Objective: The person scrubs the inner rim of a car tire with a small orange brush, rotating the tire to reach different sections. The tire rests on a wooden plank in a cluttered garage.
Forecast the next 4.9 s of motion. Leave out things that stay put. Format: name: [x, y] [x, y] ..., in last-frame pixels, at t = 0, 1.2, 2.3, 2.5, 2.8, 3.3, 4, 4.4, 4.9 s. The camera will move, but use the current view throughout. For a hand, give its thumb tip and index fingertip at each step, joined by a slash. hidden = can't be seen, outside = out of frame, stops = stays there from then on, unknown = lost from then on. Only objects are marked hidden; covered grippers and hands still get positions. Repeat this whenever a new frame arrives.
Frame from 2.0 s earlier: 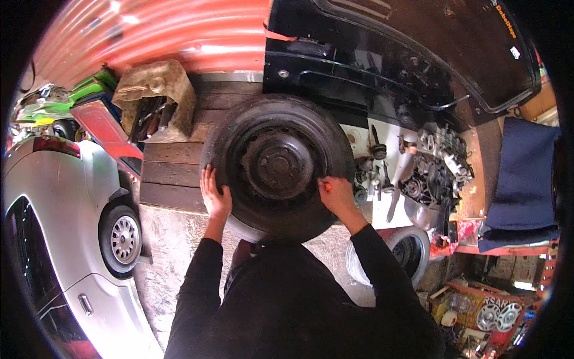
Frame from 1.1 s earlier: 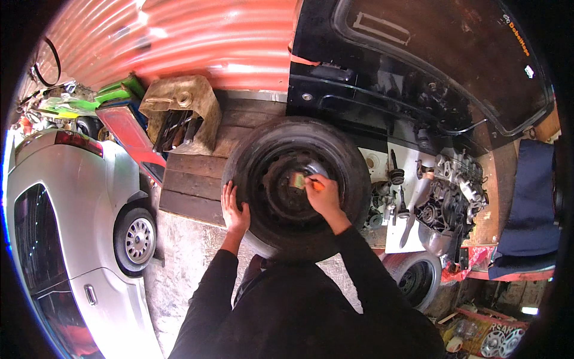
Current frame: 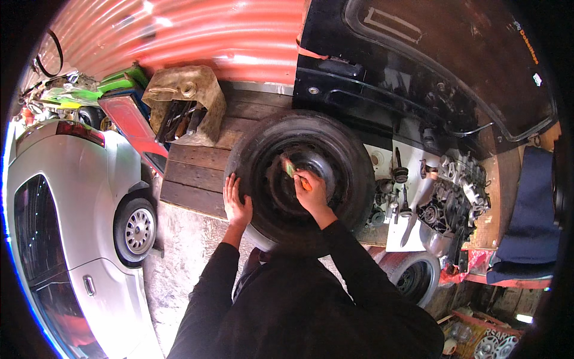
small orange-handled brush: [296, 175] [319, 167] [303, 184] [328, 187] [313, 196] [295, 203] [304, 198] [311, 203] [315, 185]
right hand: [296, 175]/[299, 173] [315, 166]/[316, 166] [305, 190]/[302, 186] [329, 187]/[328, 183] [311, 199]/[311, 195] [296, 214]/[293, 210] [303, 202]/[302, 198] [310, 203]/[310, 200] [308, 192]/[310, 188]

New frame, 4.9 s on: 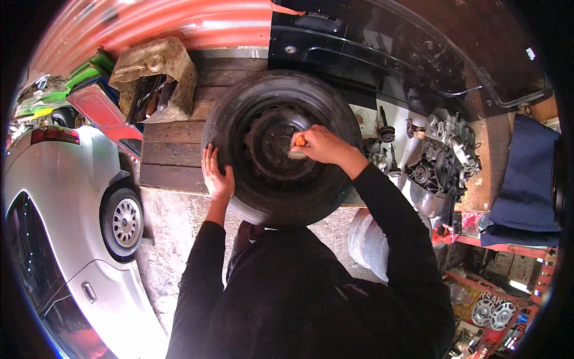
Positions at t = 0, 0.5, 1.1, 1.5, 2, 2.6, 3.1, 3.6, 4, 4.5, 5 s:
small orange-handled brush: [299, 146] [278, 180] [256, 170] [294, 186] [331, 162] [331, 163] [335, 162] [315, 171] [333, 158] [331, 154] [332, 145]
right hand: [293, 155]/[294, 150] [279, 184]/[277, 180] [250, 173]/[251, 171] [290, 190]/[287, 187] [329, 165]/[327, 162] [330, 157]/[332, 157] [331, 156]/[334, 156] [310, 167]/[312, 168] [329, 153]/[329, 154] [324, 150]/[324, 151] [326, 142]/[327, 142]

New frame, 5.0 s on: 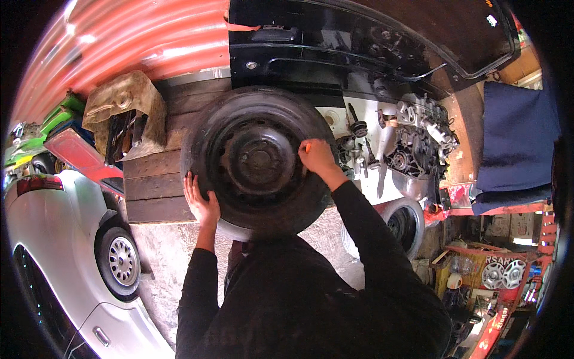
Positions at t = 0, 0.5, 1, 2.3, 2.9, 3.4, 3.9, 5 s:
small orange-handled brush: [306, 151] [291, 136] [251, 125] [256, 172] [259, 151] [231, 150] [228, 161] [233, 177]
right hand: [299, 150]/[300, 149] [286, 137]/[286, 132] [250, 129]/[247, 126] [253, 171]/[251, 170] [255, 148]/[254, 146] [226, 145]/[225, 143] [222, 155]/[219, 155] [225, 171]/[220, 173]

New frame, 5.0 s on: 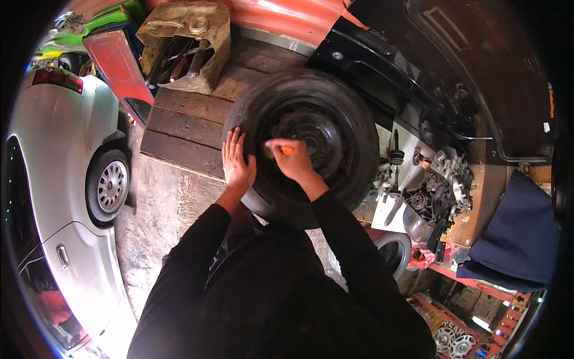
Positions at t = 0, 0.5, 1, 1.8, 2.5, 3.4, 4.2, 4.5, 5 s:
small orange-handled brush: [279, 151] [271, 131] [273, 153] [281, 186] [291, 184] [294, 184] [331, 175] [336, 169] [337, 163]
left hand: [248, 156]/[243, 133] [246, 151]/[243, 131] [243, 149]/[241, 130] [239, 154]/[238, 134] [237, 150]/[237, 130] stops
right hand: [273, 142]/[268, 141] [265, 126]/[261, 126] [267, 152]/[261, 152] [276, 190]/[272, 185] [290, 191]/[286, 187] [291, 190]/[287, 186] [331, 182]/[325, 178] [336, 176]/[331, 173] [336, 167]/[331, 164]

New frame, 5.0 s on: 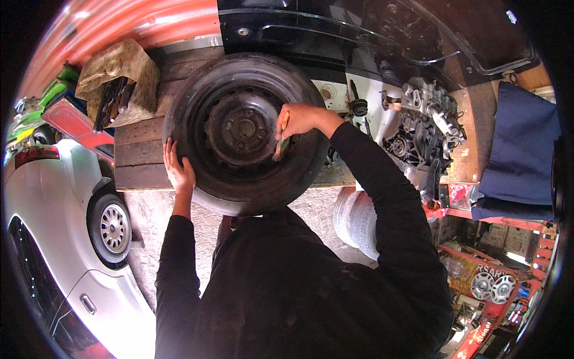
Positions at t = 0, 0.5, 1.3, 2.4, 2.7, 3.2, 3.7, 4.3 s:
small orange-handled brush: [283, 135] [304, 115] [306, 126] [304, 143] [282, 118] [199, 113] [227, 75] [251, 73]
right hand: [283, 139]/[278, 137] [300, 113]/[298, 111] [300, 123]/[298, 120] [300, 140]/[301, 138] [278, 119]/[279, 109] [200, 121]/[195, 121] [225, 81]/[222, 79] [249, 78]/[247, 76]

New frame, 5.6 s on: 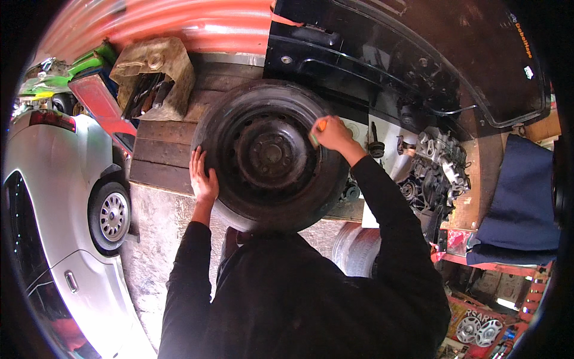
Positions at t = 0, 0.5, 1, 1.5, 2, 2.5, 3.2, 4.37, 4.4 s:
small orange-handled brush: [317, 132] [324, 146] [323, 159] [320, 158] [334, 150] [325, 157] [307, 171] [292, 167] [283, 172]
right hand: [314, 129]/[314, 129] [319, 145]/[322, 143] [318, 157]/[321, 156] [316, 157]/[319, 155] [327, 149]/[339, 146] [318, 156]/[327, 152] [304, 173]/[311, 171] [289, 167]/[290, 163] [280, 172]/[279, 168]

